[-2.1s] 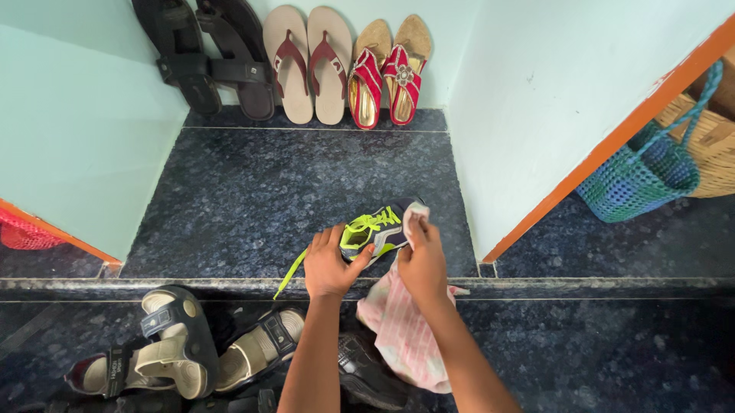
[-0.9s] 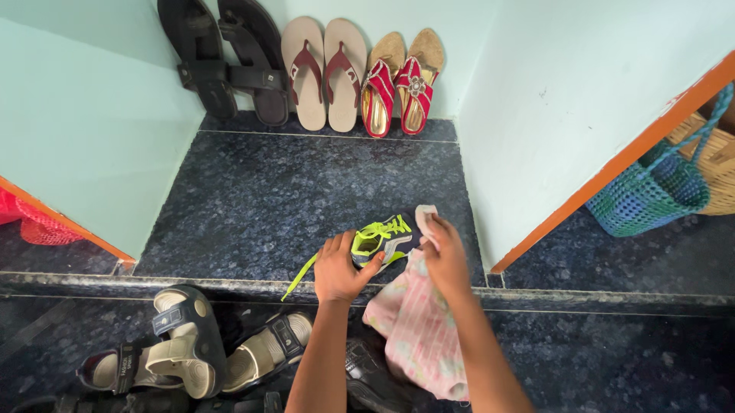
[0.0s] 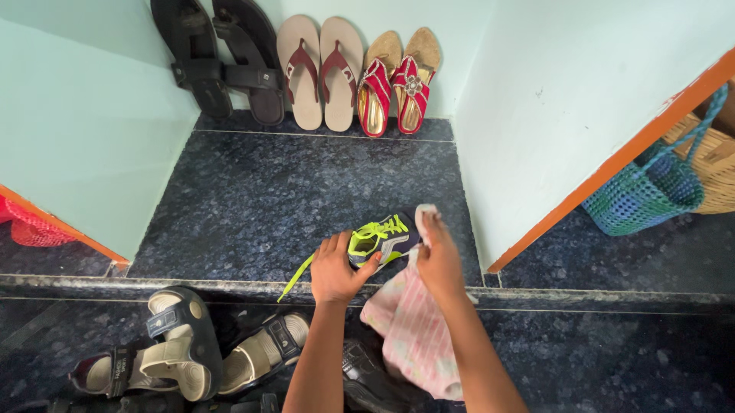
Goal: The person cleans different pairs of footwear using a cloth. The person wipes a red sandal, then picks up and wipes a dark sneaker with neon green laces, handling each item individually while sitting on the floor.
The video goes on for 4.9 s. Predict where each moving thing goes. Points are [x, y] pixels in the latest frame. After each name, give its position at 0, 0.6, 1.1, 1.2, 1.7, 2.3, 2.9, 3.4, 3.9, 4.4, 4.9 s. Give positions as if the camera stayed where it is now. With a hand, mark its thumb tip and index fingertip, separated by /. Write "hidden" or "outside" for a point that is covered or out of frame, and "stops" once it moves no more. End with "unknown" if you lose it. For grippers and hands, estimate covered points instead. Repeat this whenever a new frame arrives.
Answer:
right hand: [430, 243]/[431, 208] [429, 239]/[428, 213] [423, 244]/[416, 223] [427, 242]/[425, 209] [415, 252]/[407, 237] [403, 257]/[400, 242] [408, 256]/[413, 225] [407, 255]/[409, 220] [417, 251]/[417, 218] [418, 249]/[418, 217] [412, 252]/[408, 218]

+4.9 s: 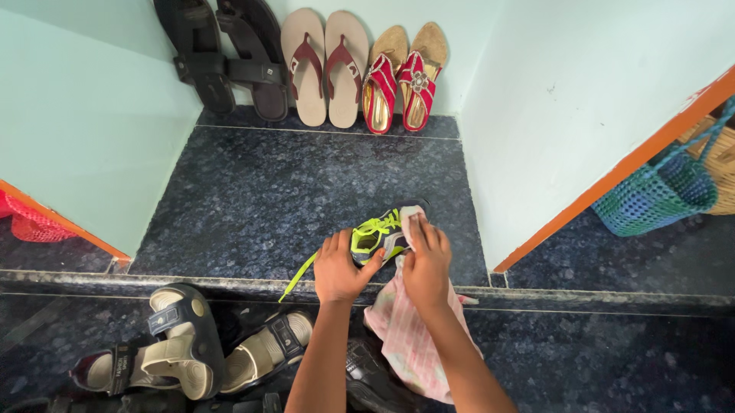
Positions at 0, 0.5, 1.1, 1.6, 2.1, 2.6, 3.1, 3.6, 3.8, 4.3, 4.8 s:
right hand: [415, 252]/[412, 217] [417, 237]/[411, 220] [419, 239]/[413, 222] [417, 242]/[408, 226] [414, 241]/[407, 226] [411, 244]/[403, 226] [414, 244]/[408, 227] [411, 245]/[400, 228] [422, 239]/[419, 214] [415, 244]/[407, 224] [411, 244]/[404, 224]

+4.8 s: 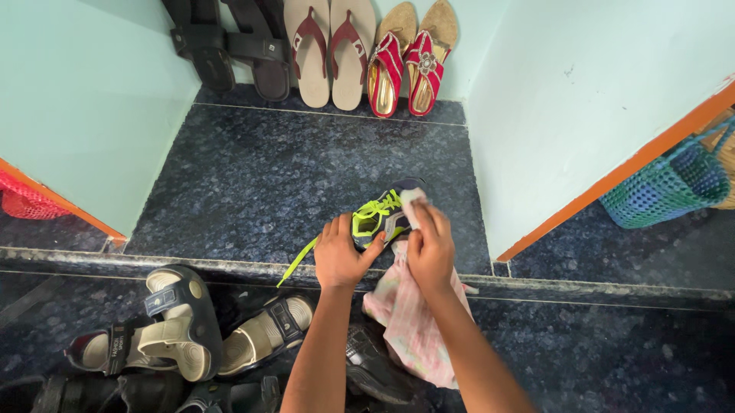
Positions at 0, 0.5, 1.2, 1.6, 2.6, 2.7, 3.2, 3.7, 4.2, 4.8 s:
dark sneaker with neon green laces: [380, 215] [377, 215] [380, 214] [378, 215] [379, 210] [377, 210] [379, 210] [388, 226] [373, 260] [370, 266]
pink patterned cloth: [411, 311] [410, 314] [409, 309] [408, 314] [401, 313] [400, 312] [406, 327] [410, 331] [448, 300] [426, 330]
left hand: [385, 235]/[353, 219] [385, 235]/[352, 219] [384, 235]/[351, 220] [384, 235]/[352, 219] [381, 231]/[350, 214] [381, 231]/[349, 215] [381, 232]/[348, 215] [375, 245]/[345, 219] [364, 281]/[344, 250] [371, 294]/[349, 247]
right hand: [416, 230]/[411, 210] [406, 238]/[401, 216] [421, 225]/[423, 204] [408, 234]/[406, 222] [419, 225]/[419, 210] [415, 226]/[413, 210] [397, 250]/[395, 234] [394, 274]/[387, 262] [501, 221]/[514, 202] [409, 282]/[406, 231]

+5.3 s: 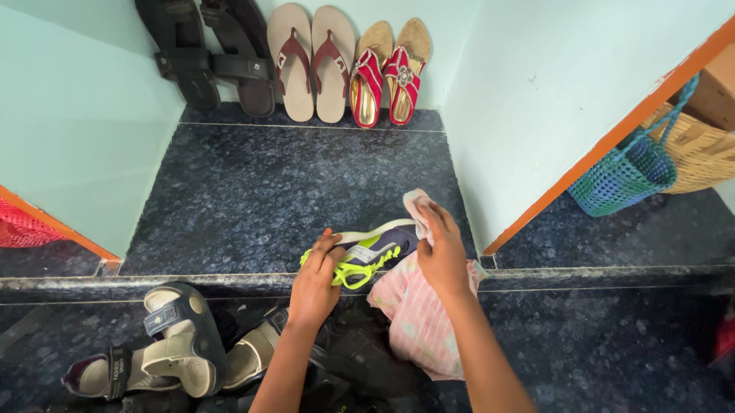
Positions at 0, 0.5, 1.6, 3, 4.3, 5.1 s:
left hand: [334, 273]/[344, 250] [330, 271]/[348, 238] [333, 271]/[346, 235] [347, 280]/[352, 234] [363, 282]/[321, 235] [355, 283]/[322, 243]
right hand: [426, 239]/[421, 202] [368, 265]/[355, 228] [378, 257]/[365, 220] [373, 265]/[357, 228] [383, 268]/[374, 227] [379, 272]/[355, 235]

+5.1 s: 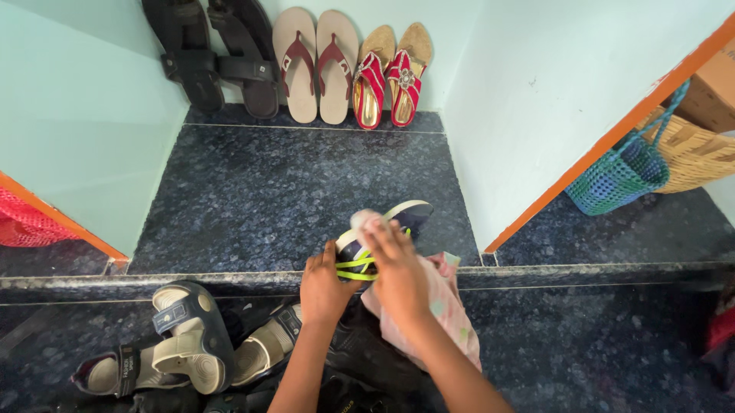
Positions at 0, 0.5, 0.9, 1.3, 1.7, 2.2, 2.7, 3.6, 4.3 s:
dark sneaker with neon green laces: [367, 243] [379, 238] [372, 242] [370, 240] [379, 233] [373, 238] [370, 244] [366, 228] [353, 215]
pink patterned cloth: [433, 301] [427, 306] [422, 304] [432, 302] [431, 305] [415, 308] [414, 307] [412, 305] [432, 308]
left hand: [362, 279]/[330, 241] [347, 272]/[332, 249] [362, 276]/[331, 239] [356, 277]/[327, 240] [355, 275]/[329, 241] [365, 273]/[330, 240] [337, 244]/[326, 265] [361, 256]/[354, 246] [343, 254]/[340, 247]
right hand: [387, 268]/[364, 231] [352, 280]/[337, 252] [399, 254]/[379, 219] [379, 264]/[361, 229] [366, 271]/[345, 247] [413, 249]/[393, 212] [408, 254]/[393, 212] [421, 243]/[411, 203] [363, 269]/[353, 238]

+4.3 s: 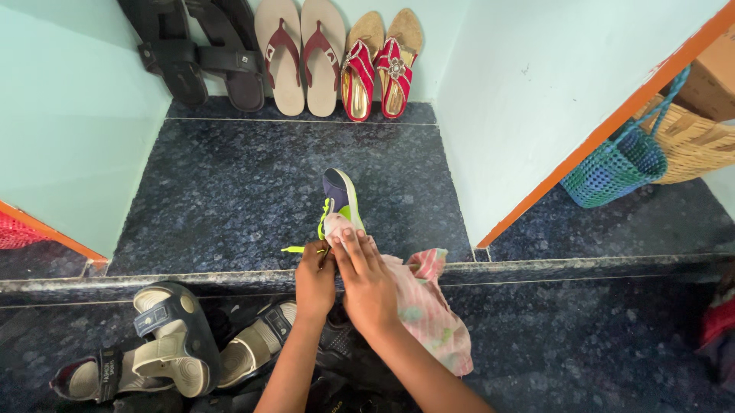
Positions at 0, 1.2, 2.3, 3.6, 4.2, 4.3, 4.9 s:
dark sneaker with neon green laces: [340, 212] [336, 213] [337, 209] [330, 207] [335, 212] [332, 211] [366, 205]
pink patterned cloth: [420, 306] [413, 313] [412, 302] [414, 300] [413, 302] [399, 302] [402, 299]
left hand: [331, 253]/[327, 245] [325, 252]/[323, 249] [328, 250]/[326, 248] [324, 251]/[324, 247] [326, 252]/[323, 244] [328, 250]/[323, 243] [383, 261]/[382, 238]
right hand: [349, 269]/[338, 237] [338, 295]/[337, 256] [347, 272]/[328, 236] [349, 272]/[333, 233] [348, 265]/[332, 259] [369, 255]/[354, 250] [403, 224]/[396, 213]

